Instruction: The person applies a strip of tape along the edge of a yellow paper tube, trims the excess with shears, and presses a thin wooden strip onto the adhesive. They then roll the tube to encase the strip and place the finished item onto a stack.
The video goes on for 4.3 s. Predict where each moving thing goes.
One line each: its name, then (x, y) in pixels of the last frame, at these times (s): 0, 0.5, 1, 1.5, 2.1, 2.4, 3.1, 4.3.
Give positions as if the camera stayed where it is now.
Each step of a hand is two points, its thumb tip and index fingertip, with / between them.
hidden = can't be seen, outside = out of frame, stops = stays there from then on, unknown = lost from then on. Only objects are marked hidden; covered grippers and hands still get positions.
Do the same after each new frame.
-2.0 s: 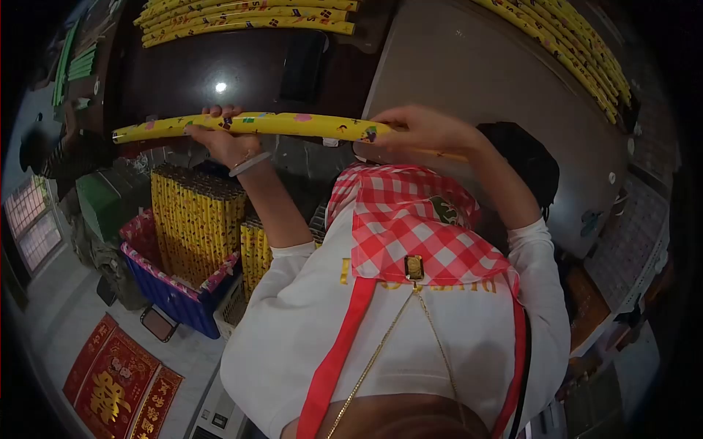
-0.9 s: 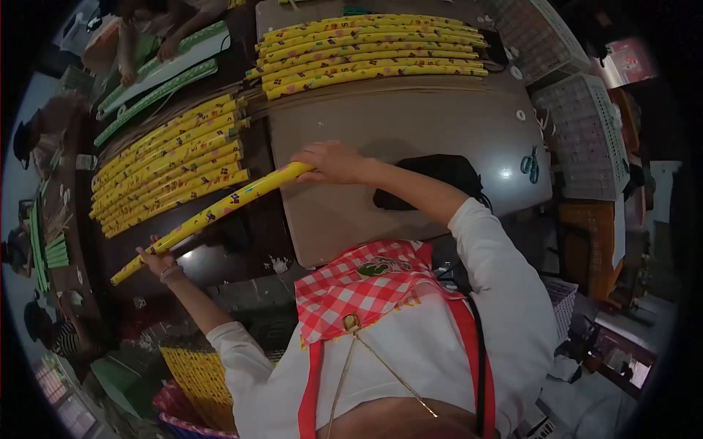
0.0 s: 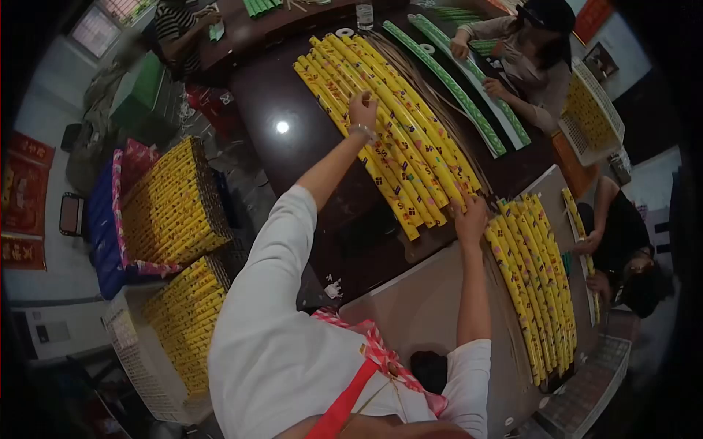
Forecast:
yellow patterned paper tube: (398, 134) (379, 120) hidden hidden hidden hidden hidden hidden
yellow patterned paper tube: hidden hidden hidden (199, 300) (213, 333) (357, 390) (492, 366) (464, 382)
left hand: (371, 96)/(368, 91) (267, 336)/(264, 336) (221, 331)/(222, 332) (214, 288)/(212, 296) (237, 330)/(240, 321) (414, 407)/(420, 396) (472, 421)/(478, 415) (446, 345)/(458, 340)
right hand: (454, 200)/(464, 192) (448, 188)/(462, 178) (349, 340)/(351, 331) (380, 356)/(382, 349) (355, 385)/(362, 373) (376, 436)/(375, 436) (493, 387)/(502, 379) (508, 414)/(509, 416)

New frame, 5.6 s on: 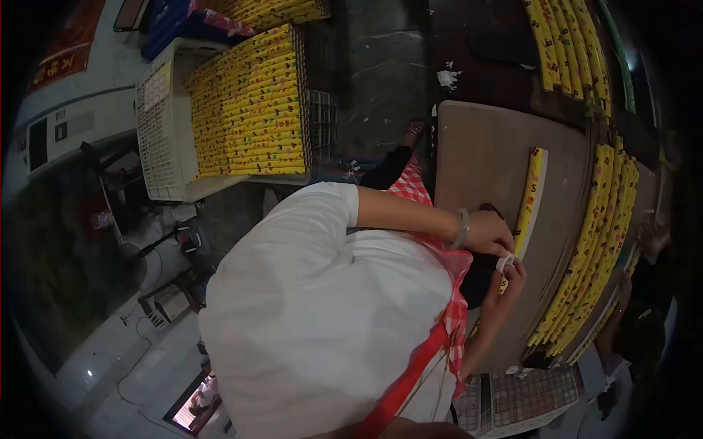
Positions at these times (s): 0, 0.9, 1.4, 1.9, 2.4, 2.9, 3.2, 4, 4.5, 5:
small white tape roll: (505, 263) (535, 247) (545, 201) (546, 196) (545, 193) (545, 192) (545, 192) (544, 190) (547, 204) (536, 261)
left hand: (503, 257)/(509, 252) (545, 221)/(549, 212) (550, 167)/(549, 162) (546, 153)/(542, 147) (549, 153)/(545, 149) (545, 152)/(541, 147) (548, 152)/(544, 147) (544, 152)/(540, 145) stops
right hand: (501, 274)/(506, 268) (529, 249)/(528, 255) (545, 195)/(536, 202) (547, 186)/(540, 198) (547, 185)/(540, 196) (547, 184)/(539, 195) (547, 184)/(540, 195) (546, 183)/(539, 194) (548, 193)/(539, 206) (536, 253)/(530, 258)

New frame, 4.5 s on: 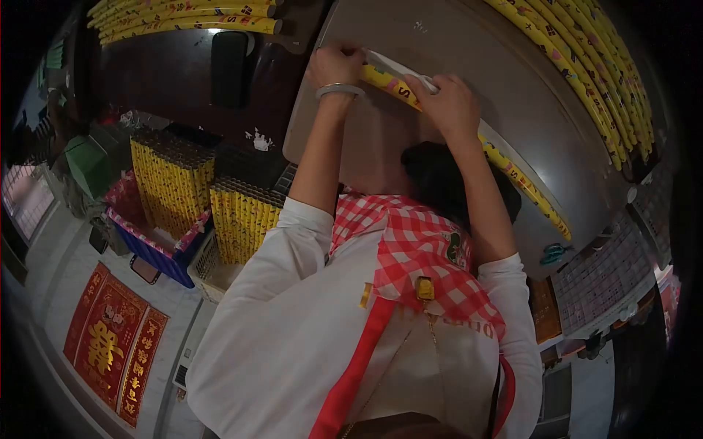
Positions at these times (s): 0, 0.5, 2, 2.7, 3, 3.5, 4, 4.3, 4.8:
yellow patterned paper tube: (483, 145) (483, 145) (483, 145) (483, 145) (483, 145) (483, 145) (487, 150) (491, 156) (506, 170)
small white tape roll: (429, 83) (499, 139) (507, 148) (508, 146) (508, 145) (507, 142) (506, 142) (501, 142) (528, 175)
left hand: (361, 50)/(351, 48) (362, 50)/(351, 49) (364, 50)/(352, 48) (351, 44)/(329, 40) (353, 47)/(337, 40) (429, 74)/(429, 72) (368, 38)/(378, 31) (494, 126)/(491, 115) (485, 128)/(484, 114)
right hand: (412, 79)/(435, 88) (489, 136)/(499, 135) (503, 142)/(510, 145) (502, 142)/(509, 141) (503, 142)/(510, 141) (500, 140)/(510, 138) (500, 141)/(506, 143) (498, 139)/(504, 143) (525, 176)/(529, 177)

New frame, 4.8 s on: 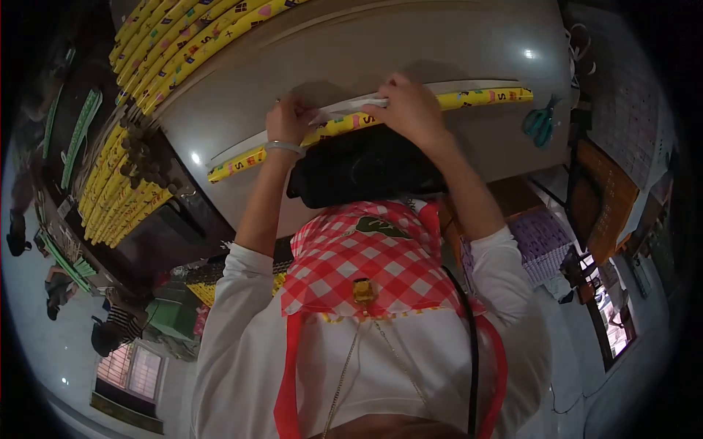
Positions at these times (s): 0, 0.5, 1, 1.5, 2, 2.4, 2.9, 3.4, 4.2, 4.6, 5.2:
yellow patterned paper tube: (365, 119) (369, 117) (369, 117) (369, 117) (369, 117) (369, 117) (380, 111) (406, 106) (419, 106) stops
small white tape roll: (377, 103) (472, 92) (478, 88) (475, 86) (473, 85) (474, 84) (465, 73) (463, 76) (535, 86) stops
left hand: (315, 112)/(301, 106) (315, 111)/(304, 107) (315, 113)/(303, 106) (315, 113)/(302, 107) (316, 115)/(303, 107) (323, 108)/(363, 99) (353, 99)/(366, 103) (425, 81)/(437, 79) (434, 92)/(451, 81) (433, 93)/(450, 80) (433, 84)/(437, 83)
right hand: (369, 111)/(386, 101) (463, 94)/(475, 90) (469, 85)/(483, 85) (466, 83)/(478, 80) (464, 82)/(476, 81) (463, 81)/(475, 79) (458, 76)/(466, 69) (461, 82)/(469, 74) (529, 86)/(537, 84) (529, 82)/(538, 83) (527, 80)/(535, 80)

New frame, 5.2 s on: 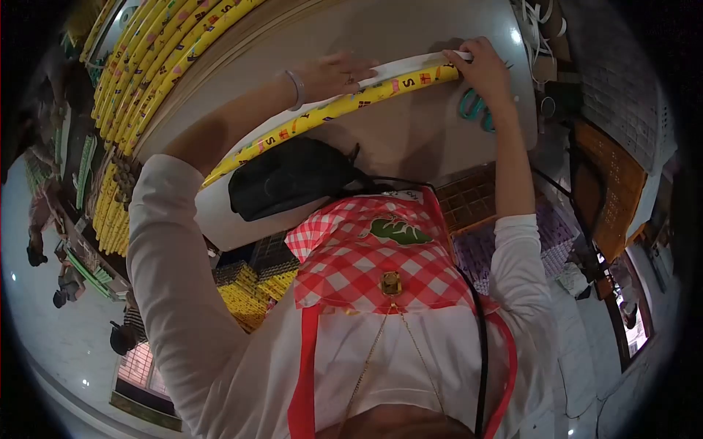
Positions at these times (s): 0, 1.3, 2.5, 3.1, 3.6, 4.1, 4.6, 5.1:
teal-handled shears: (475, 104) (475, 104) (492, 114) (501, 116) (498, 97) (489, 92) stops
left hand: (335, 89)/(342, 85) (353, 82)/(377, 74) (322, 96)/(395, 69) (360, 80)/(393, 72) stops
right hand: (449, 53)/(465, 50) (446, 50)/(463, 49) (491, 121)/(506, 109) (498, 113)/(491, 95) (495, 94)/(486, 83) (487, 98)/(480, 72) (484, 96)/(477, 70) (480, 97)/(477, 72)

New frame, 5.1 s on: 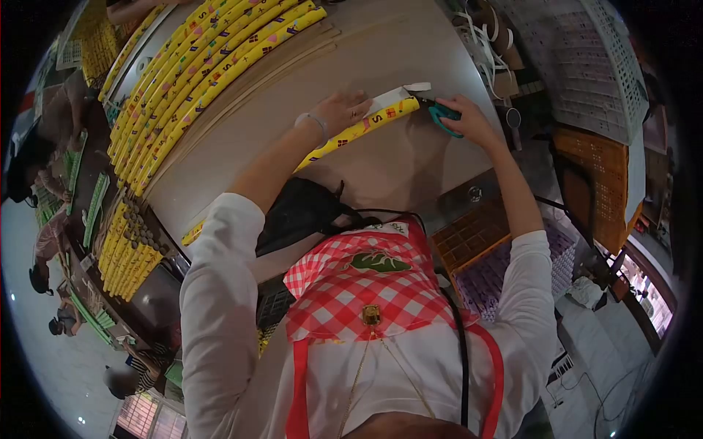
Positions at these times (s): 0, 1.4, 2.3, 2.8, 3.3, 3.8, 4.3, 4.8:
yellow patterned paper tube: (303, 164) (303, 164) (303, 164) (303, 164) (303, 164) (303, 164) (269, 178) (269, 171)
small white tape roll: (422, 87) (422, 87) (441, 95) (442, 79) stops
teal-handled shears: (438, 111) (435, 115) (455, 124) (455, 124) (455, 124) (444, 122) stops
left hand: (340, 123)/(369, 110) (339, 122)/(367, 110) (342, 120)/(367, 109) (344, 124)/(369, 113) (346, 124)/(367, 114) (297, 130)/(312, 109) (207, 262)/(203, 258) (183, 265)/(181, 259)
right hand: (444, 120)/(437, 100) (442, 122)/(436, 104) (441, 104)/(443, 87) (391, 93)/(399, 73) (408, 88)/(413, 66) (439, 125)/(453, 109) (359, 140)/(357, 130) (289, 143)/(296, 138)

